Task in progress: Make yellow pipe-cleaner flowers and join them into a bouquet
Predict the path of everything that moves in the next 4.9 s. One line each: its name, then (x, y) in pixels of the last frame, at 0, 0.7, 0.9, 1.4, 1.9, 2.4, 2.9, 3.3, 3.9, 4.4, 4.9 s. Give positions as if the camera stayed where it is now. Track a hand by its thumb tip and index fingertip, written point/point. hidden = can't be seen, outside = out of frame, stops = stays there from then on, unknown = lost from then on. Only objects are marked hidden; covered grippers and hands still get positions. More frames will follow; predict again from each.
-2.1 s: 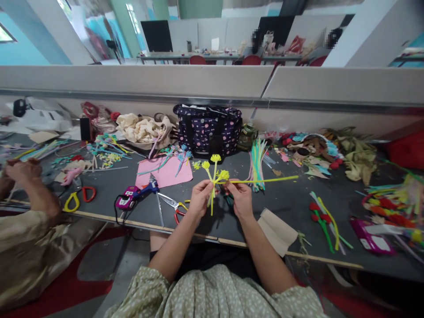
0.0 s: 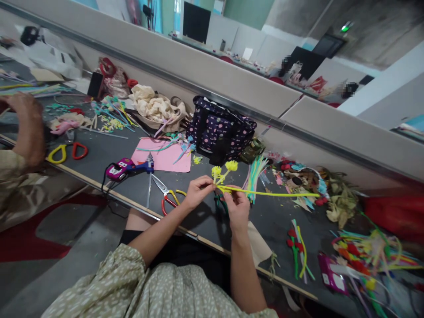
yellow pipe-cleaner flower bunch with long stem: (221, 181) (220, 185) (221, 189) (221, 194) (226, 208) (226, 212) (223, 202) (221, 197) (214, 181) stops
left hand: (216, 186)/(215, 189) (213, 187)/(214, 189) (213, 189)/(213, 192) (214, 194)/(215, 197) (215, 204)/(216, 207) (215, 210)/(215, 211) (215, 202)/(214, 204) (214, 199)/(214, 200) (208, 186)/(208, 188) (211, 188)/(211, 187) (211, 189)/(210, 188)
right hand: (226, 193)/(227, 188) (226, 193)/(223, 195) (226, 193)/(223, 195) (234, 193)/(230, 194) (235, 201)/(233, 200) (228, 192)/(228, 195) (224, 190)/(224, 189) (219, 188)/(220, 191) (219, 192)/(220, 194) (220, 194)/(221, 197) (219, 195)/(221, 197)

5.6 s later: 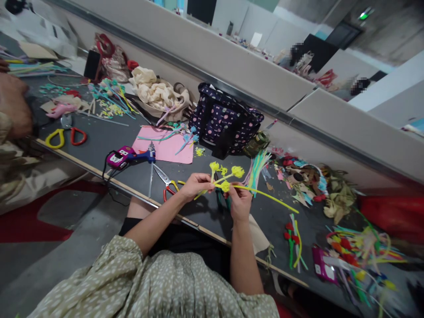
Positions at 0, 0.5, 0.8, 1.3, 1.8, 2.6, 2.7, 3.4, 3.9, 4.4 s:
yellow pipe-cleaner flower bunch with long stem: (220, 180) (221, 182) (223, 183) (225, 187) (230, 208) (223, 182) (221, 177) (228, 163) (235, 169) (234, 166)
left hand: (216, 187)/(212, 187) (216, 186)/(213, 187) (215, 186)/(213, 188) (215, 189)/(217, 191) (219, 204)/(222, 206) (221, 189)/(218, 188) (219, 186)/(216, 185) (223, 171)/(221, 171) (231, 177)/(224, 178) (229, 172)/(224, 173)
right hand: (230, 186)/(229, 187) (226, 190)/(223, 190) (224, 189)/(221, 189) (230, 189)/(227, 188) (228, 191)/(228, 192) (224, 183)/(225, 185) (231, 182)/(230, 184) (228, 168)/(226, 163) (231, 176)/(229, 175) (241, 169)/(233, 168)

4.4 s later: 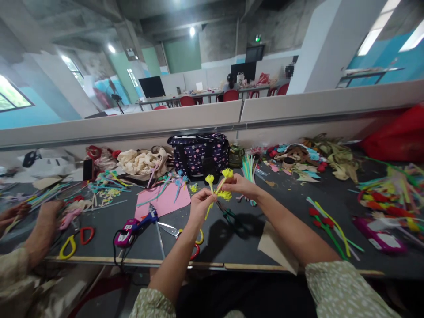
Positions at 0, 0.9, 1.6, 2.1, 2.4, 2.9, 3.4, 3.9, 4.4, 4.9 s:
yellow pipe-cleaner flower bunch with long stem: (217, 188) (218, 184) (213, 185) (215, 184) (215, 184) (213, 184) (215, 187) (216, 186) (204, 185) (211, 187)
left hand: (217, 195)/(214, 198) (217, 191)/(216, 194) (214, 191)/(214, 194) (210, 189)/(213, 191) (216, 194)/(215, 192) (215, 193)/(214, 187) (213, 192)/(213, 194) (213, 193)/(215, 195) (206, 188)/(205, 191) (210, 190)/(210, 192)
right hand: (222, 188)/(218, 190) (220, 188)/(218, 189) (218, 188)/(216, 191) (220, 185)/(219, 188) (219, 187)/(219, 189) (217, 187)/(216, 189) (216, 190)/(216, 191) (216, 190)/(218, 193) (212, 198)/(211, 200) (213, 188)/(212, 188)

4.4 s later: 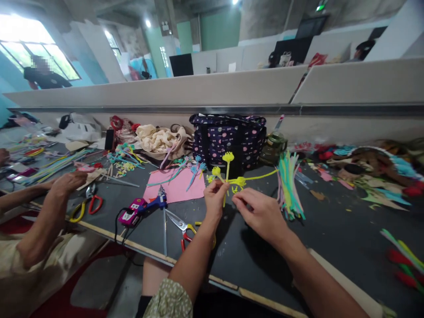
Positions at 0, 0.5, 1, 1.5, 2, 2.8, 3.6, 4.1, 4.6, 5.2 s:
yellow pipe-cleaner flower bunch with long stem: (227, 179) (236, 184) (235, 188) (236, 188) (238, 189) stops
left hand: (229, 184)/(227, 187) (235, 188)/(233, 189) (235, 194)/(235, 191) (236, 195)/(237, 193) (238, 194)/(235, 195) (240, 194)/(235, 197) (241, 194)/(237, 197) (243, 194)/(239, 194) (240, 192)/(234, 190) (240, 192)/(236, 189)
right hand: (239, 200)/(235, 202) (240, 187)/(238, 186) (239, 190)/(237, 191) (241, 189)/(237, 191) (239, 191)/(239, 193) (237, 192)/(240, 191) (240, 191)/(242, 192) (240, 189)/(241, 188) (239, 185)/(241, 186) (240, 185)/(241, 184)

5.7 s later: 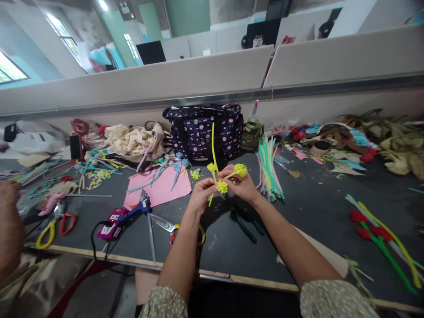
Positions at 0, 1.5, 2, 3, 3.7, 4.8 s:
yellow pipe-cleaner flower bunch with long stem: (221, 181) (222, 185) (223, 182) (213, 179) (214, 181) (211, 176)
left hand: (221, 187)/(218, 186) (218, 190)/(215, 189) (218, 187)/(216, 188) (214, 185)/(214, 182) (216, 186)/(215, 185) (213, 180)/(211, 182)

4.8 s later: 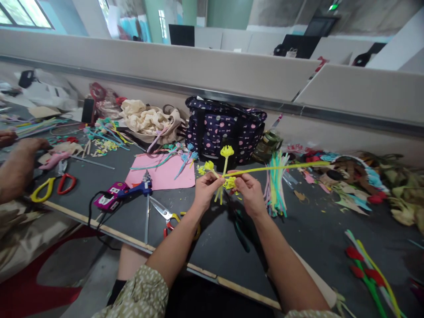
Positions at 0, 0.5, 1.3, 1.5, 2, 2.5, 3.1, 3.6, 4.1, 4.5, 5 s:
yellow pipe-cleaner flower bunch with long stem: (223, 175) (226, 179) (225, 178) (225, 178) (222, 174) (223, 175) (229, 187) (231, 190) (232, 190) (237, 187) (239, 191)
left hand: (225, 180)/(221, 181) (227, 188)/(226, 180) (225, 182)/(225, 179) (226, 181)/(224, 180) (221, 177)/(216, 184) (220, 177)/(214, 184) (229, 189)/(226, 191) (230, 193)/(227, 194) (231, 193)/(227, 195) (233, 191)/(230, 196) (231, 193)/(235, 194)
right hand: (235, 178)/(230, 175) (241, 174)/(236, 173) (240, 175)/(236, 176) (238, 175)/(235, 176) (243, 176)/(236, 176) (235, 183)/(230, 178) (236, 189)/(229, 189) (232, 191)/(228, 191) (232, 191)/(232, 192) (235, 189)/(234, 189) (237, 190)/(236, 192)

